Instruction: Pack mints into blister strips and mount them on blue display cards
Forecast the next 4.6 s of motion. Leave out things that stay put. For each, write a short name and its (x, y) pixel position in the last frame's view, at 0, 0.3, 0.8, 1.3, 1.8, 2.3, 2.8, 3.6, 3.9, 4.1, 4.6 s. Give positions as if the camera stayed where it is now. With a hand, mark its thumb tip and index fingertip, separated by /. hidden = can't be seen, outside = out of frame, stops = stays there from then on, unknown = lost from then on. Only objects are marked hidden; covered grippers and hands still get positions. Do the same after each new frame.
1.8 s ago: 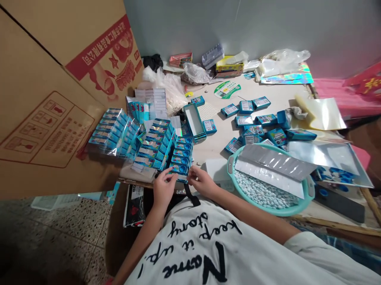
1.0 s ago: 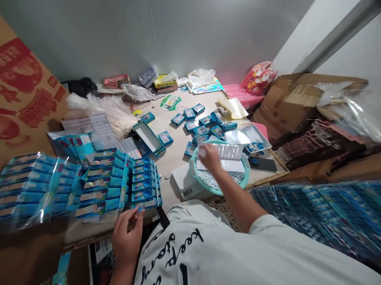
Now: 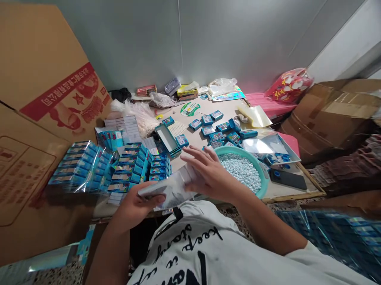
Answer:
silver-white perforated strip sheet: (174, 187) (172, 179) (181, 189) (200, 166) (223, 176) stops
small silver strip: hidden hidden hidden (155, 188) (157, 185) (157, 185) (161, 187) (159, 188) (160, 189) (157, 191) (161, 193)
left hand: (167, 198)/(164, 190) (165, 186)/(160, 164) (162, 188)/(167, 180) (160, 190)/(153, 189) (155, 187)/(146, 180) (154, 188)/(148, 185) (156, 187)/(150, 177) (160, 183)/(158, 183) (156, 183)/(155, 184) (154, 184)/(155, 183) (158, 186)/(155, 188)
right hand: (185, 191)/(177, 164) (185, 176)/(184, 180) (179, 178)/(177, 182) (207, 162)/(206, 163) (176, 177)/(173, 168) (163, 177)/(160, 178) (165, 184)/(163, 181) (161, 191)/(160, 180) (163, 189)/(162, 186) (160, 190)/(160, 189) (163, 192)/(166, 196)

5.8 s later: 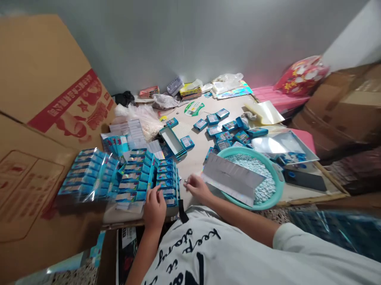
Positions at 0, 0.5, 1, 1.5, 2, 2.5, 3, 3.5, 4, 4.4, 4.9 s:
silver-white perforated strip sheet: (233, 178) (224, 171) (177, 182) (195, 193) (183, 216) (188, 216) (195, 181) (241, 185) (238, 182) stops
small silver strip: hidden hidden hidden hidden hidden hidden (179, 204) (152, 193) (160, 190) (168, 182) (172, 190)
left hand: (161, 192)/(160, 187) (162, 198)/(159, 194) (160, 196)/(163, 186) (165, 203)/(166, 186) (167, 206)/(171, 203) (170, 207)/(173, 194) (174, 211)/(174, 209) (158, 192)/(146, 188) (162, 188)/(147, 181) (160, 188)/(163, 184) (166, 188)/(167, 185)
right hand: (185, 181)/(190, 182) (226, 159)/(219, 158) (183, 204)/(172, 203) (176, 195)/(176, 199) (173, 202)/(177, 209) (177, 197)/(179, 203) (197, 169)/(198, 172) (202, 172)/(201, 165) (168, 190)/(167, 189) (176, 180)/(177, 183) (176, 191)/(172, 196)

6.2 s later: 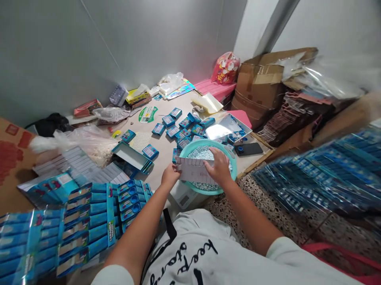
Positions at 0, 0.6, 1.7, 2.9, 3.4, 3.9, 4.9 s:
silver-white perforated strip sheet: (196, 169) (179, 166) (127, 269) (179, 196) (173, 213) (164, 226) (181, 185)
left hand: (181, 171)/(178, 169) (124, 176)/(126, 169) (102, 259)/(104, 257) (81, 273)/(79, 280) (142, 233)/(147, 214) (132, 239)/(138, 221) (102, 259)/(105, 251)
right hand: (206, 162)/(207, 151) (198, 160)/(189, 163) (123, 234)/(125, 241) (167, 173)/(169, 174) (164, 185)/(166, 188) (148, 201)/(151, 204) (176, 169)/(176, 170)

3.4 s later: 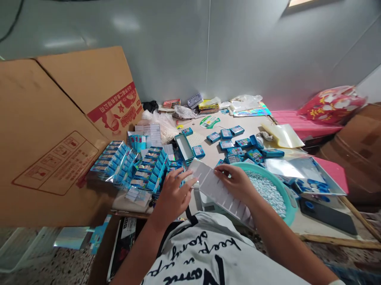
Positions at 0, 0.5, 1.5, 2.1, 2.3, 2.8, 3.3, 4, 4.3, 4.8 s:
silver-white perforated strip sheet: (217, 190) (206, 193) (223, 183) (250, 200) stops
small silver strip: hidden hidden (165, 183) (164, 175) (171, 181) (178, 183) (177, 179) stops
left hand: (186, 189)/(197, 179) (179, 189)/(187, 181) (167, 183)/(168, 181) (171, 178)/(165, 171) (174, 180)/(166, 171) (182, 189)/(178, 180) (175, 178)/(175, 178) (170, 178)/(170, 172) (169, 178)/(169, 173) (170, 178)/(165, 167)
right hand: (215, 170)/(213, 174) (201, 173)/(199, 176) (223, 169)/(222, 170) (207, 174)/(203, 168) (185, 174)/(182, 168) (177, 177)/(178, 176) (182, 176)/(184, 178) (181, 179)/(183, 183) (181, 180)/(182, 183) unknown

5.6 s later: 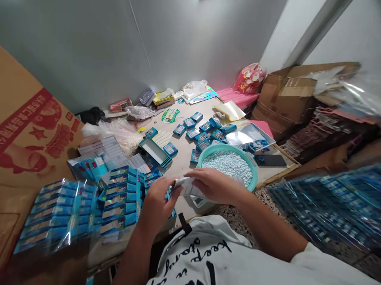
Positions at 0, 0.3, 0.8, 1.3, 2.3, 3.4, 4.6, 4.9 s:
silver-white perforated strip sheet: (192, 188) (188, 196) (204, 194) (213, 194) (222, 178) (195, 187) (195, 190) (194, 191)
left hand: (180, 189)/(179, 178) (169, 187)/(169, 175) (187, 189)/(189, 182) (200, 194)/(200, 183) (162, 200)/(159, 201) (177, 194)/(174, 186) (177, 193)/(173, 185) (176, 199)/(173, 188)
right hand: (196, 181)/(184, 177) (178, 184)/(177, 187) (198, 184)/(202, 191) (208, 185)/(214, 192) (208, 164)/(211, 169) (186, 176)/(185, 179) (189, 179)/(188, 182) (188, 180)/(187, 182)

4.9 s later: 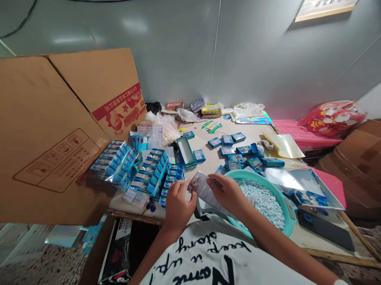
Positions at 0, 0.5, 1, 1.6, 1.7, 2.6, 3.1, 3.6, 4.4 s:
silver-white perforated strip sheet: (210, 192) (208, 194) (210, 196) (215, 198) (215, 198) (245, 184) (247, 196) (254, 202) (254, 202)
small silver strip: hidden hidden hidden hidden hidden (162, 178) (170, 173) (180, 192) (177, 174)
left hand: (191, 190)/(193, 180) (191, 191)/(193, 187) (194, 195)/(197, 193) (196, 195)/(199, 194) (196, 195)/(199, 194) (161, 183)/(162, 185) (166, 178)/(165, 174) (176, 197)/(176, 193) (175, 172)/(175, 168)
right hand: (208, 180)/(206, 182) (207, 180)/(205, 183) (207, 180)/(205, 185) (207, 180)/(208, 187) (208, 180)/(208, 186) (233, 168)/(231, 172) (241, 175)/(241, 172) (183, 186)/(184, 189) (180, 176)/(181, 173)

